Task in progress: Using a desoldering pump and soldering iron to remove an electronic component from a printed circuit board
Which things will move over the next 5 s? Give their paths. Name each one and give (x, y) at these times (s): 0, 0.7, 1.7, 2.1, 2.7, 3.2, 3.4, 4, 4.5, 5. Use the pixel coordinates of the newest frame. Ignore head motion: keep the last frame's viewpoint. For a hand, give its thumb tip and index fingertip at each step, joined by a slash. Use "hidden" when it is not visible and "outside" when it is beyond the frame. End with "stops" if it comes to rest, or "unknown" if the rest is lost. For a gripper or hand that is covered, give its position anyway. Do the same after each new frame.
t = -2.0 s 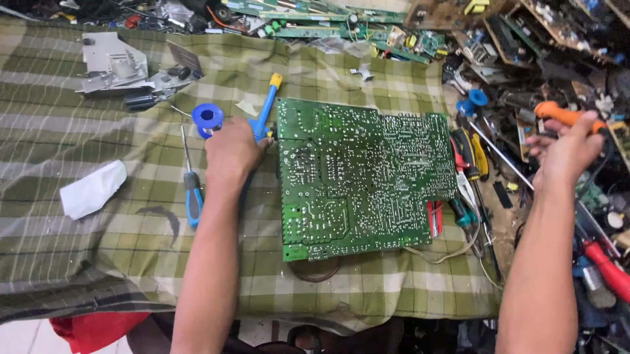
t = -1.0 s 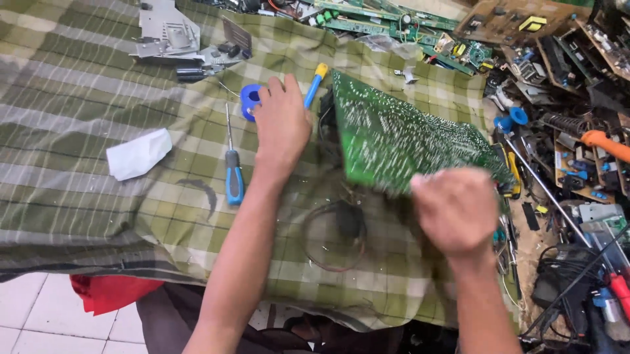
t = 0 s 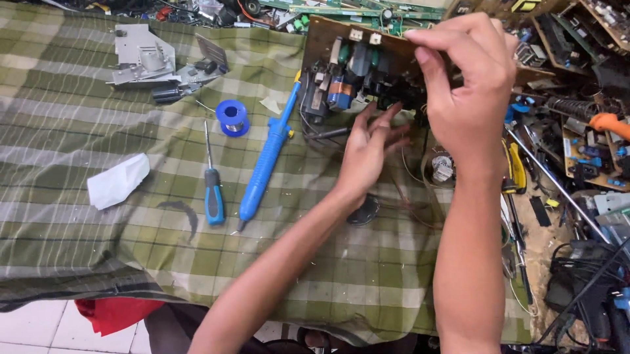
large green circuit board: (404, 69) (399, 66) (397, 127) (395, 142) (395, 143) (401, 141) (407, 147) (395, 173) stops
small black electronic component: hidden hidden hidden hidden hidden hidden hidden (359, 299) (401, 157) (400, 176)
left hand: (383, 121)/(375, 103) (376, 93)/(375, 90) (362, 148)/(355, 132) (366, 169)/(365, 162) (354, 156)/(359, 166) (372, 167)/(364, 150) (366, 205)/(347, 197) (360, 312)/(352, 296) (402, 164)/(400, 151) (405, 186)/(395, 172)
right hand: (417, 40)/(409, 34) (425, 33)/(414, 33) (418, 184)/(407, 170) (417, 215)/(413, 190) (416, 212)/(421, 199) (422, 194)/(428, 203) (418, 201)/(436, 217) (379, 271)/(386, 245) (431, 168)/(429, 159) (413, 180)/(423, 167)

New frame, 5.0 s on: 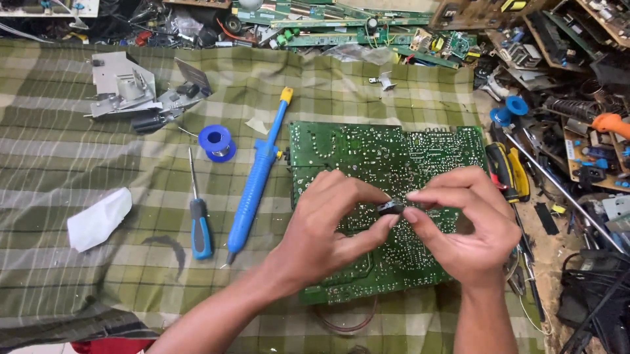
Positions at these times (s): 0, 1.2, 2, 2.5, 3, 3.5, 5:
small black electronic component: (391, 207) (391, 211) (396, 216) (388, 210) (385, 211) (231, 113) (192, 99)
left hand: (395, 223)/(384, 204) (399, 227)/(384, 210) (403, 229)/(392, 212) (396, 223)/(383, 208) (396, 224)/(382, 212) (237, 125)/(221, 123) (271, 201)/(245, 179)
right hand: (405, 209)/(416, 195) (407, 211)/(409, 205) (413, 217)/(412, 211) (399, 217)/(412, 203) (396, 219)/(405, 208) (420, 191)/(427, 176) (417, 184)/(416, 183)

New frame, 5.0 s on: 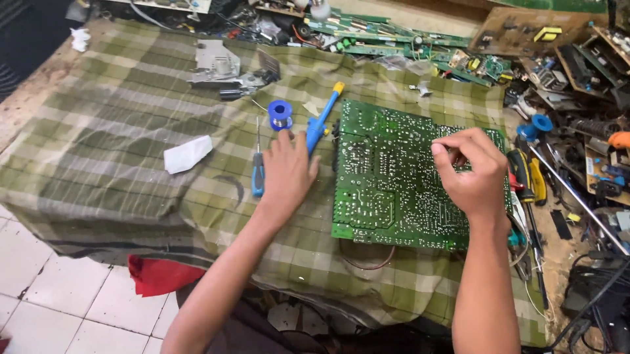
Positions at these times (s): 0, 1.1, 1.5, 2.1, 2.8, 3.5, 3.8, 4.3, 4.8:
blue desoldering pump with yellow cap: (313, 135) (339, 222) (375, 227) (375, 239) (386, 240) (381, 242) (382, 249) (375, 248) (370, 246)
left hand: (317, 160)/(301, 137) (345, 234)/(330, 243) (377, 253)/(365, 249) (387, 239)/(381, 239) (396, 238)/(395, 238) (393, 241)/(393, 241) (380, 239)/(387, 242) (381, 238)/(381, 228) (378, 246)/(371, 237)
right hand: (437, 144)/(436, 143) (444, 176)/(431, 147) (405, 186)/(416, 145) (397, 205)/(395, 195) (409, 205)/(401, 197) (408, 202)/(397, 195) (403, 203)/(395, 198) (397, 203)/(392, 201) (406, 196)/(400, 191)

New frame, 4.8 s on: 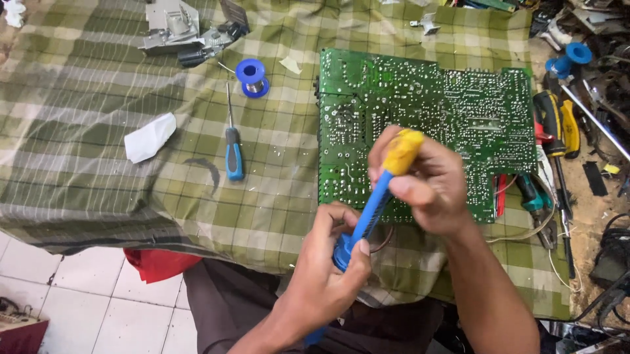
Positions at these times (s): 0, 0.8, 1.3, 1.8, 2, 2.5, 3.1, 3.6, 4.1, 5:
blue desoldering pump with yellow cap: (350, 246) (357, 248) (358, 244) (350, 242) (350, 244) (343, 245) (340, 242) (275, 330) (292, 314) (279, 312)
left hand: (363, 242)/(355, 229) (370, 245)/(364, 239) (370, 238)/(363, 236) (360, 241)/(355, 234) (362, 244)/(355, 235) (358, 242)/(349, 233) (355, 235)/(344, 231) (283, 322)/(272, 313) (264, 317)/(253, 312) (242, 305)/(237, 301)
right hand: (393, 181)/(387, 172) (395, 193)/(392, 185) (391, 194)/(383, 185) (378, 205)/(376, 191) (380, 204)/(377, 193) (374, 203)/(371, 187) (366, 197)/(367, 181) (398, 273)/(397, 263) outside/(326, 334) outside/(315, 336)

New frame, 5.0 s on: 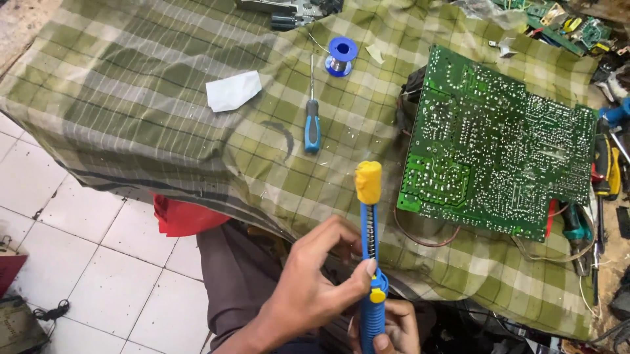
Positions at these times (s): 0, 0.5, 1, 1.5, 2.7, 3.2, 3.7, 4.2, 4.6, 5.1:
blue desoldering pump with yellow cap: (372, 278) (371, 290) (390, 300) (387, 312) (425, 322) (447, 322) (453, 315) (445, 306) (437, 303) (422, 311)
left hand: (373, 261)/(362, 257) (373, 256)/(353, 262) (396, 274)/(388, 257) (394, 286)/(389, 264) (411, 314)/(408, 303) (429, 311)/(420, 304) (434, 294)/(419, 295) (422, 281)/(410, 278) (416, 273)/(406, 266) (421, 272)/(393, 284)
right hand: (380, 336)/(377, 310) outside/(385, 270) (394, 304)/(383, 292) (383, 306)/(368, 289) (410, 319)/(408, 317) (436, 324)/(434, 324) (441, 314)/(433, 313) (443, 307)/(428, 310) (440, 304)/(426, 308) (429, 315)/(407, 310)

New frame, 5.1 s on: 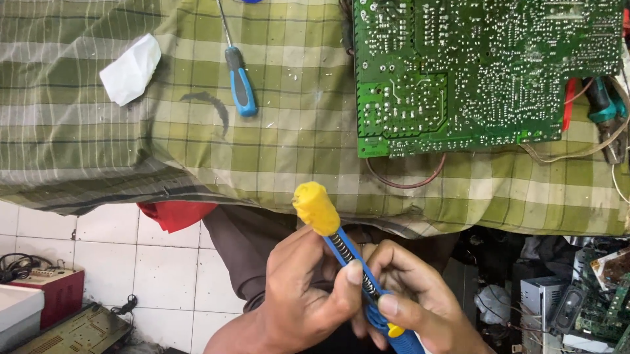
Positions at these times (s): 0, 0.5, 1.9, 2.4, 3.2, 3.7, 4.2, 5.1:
large green circuit board: (480, 57) (480, 57) outside outside outside outside outside (550, 3)
blue desoldering pump with yellow cap: (376, 298) (354, 300) (369, 297) (340, 287) (379, 265) (574, 22) (590, 24) (495, 173)
left hand: (355, 264)/(337, 274) (334, 270)/(330, 277) (358, 250)/(344, 260) (323, 241)/(309, 257) (371, 202)/(368, 193) outside outside (507, 78)/(469, 117)
right hand: (384, 302)/(372, 288) (355, 306)/(345, 291) outside outside outside outside (537, 33)/(550, 25) (605, 209)/(623, 208)

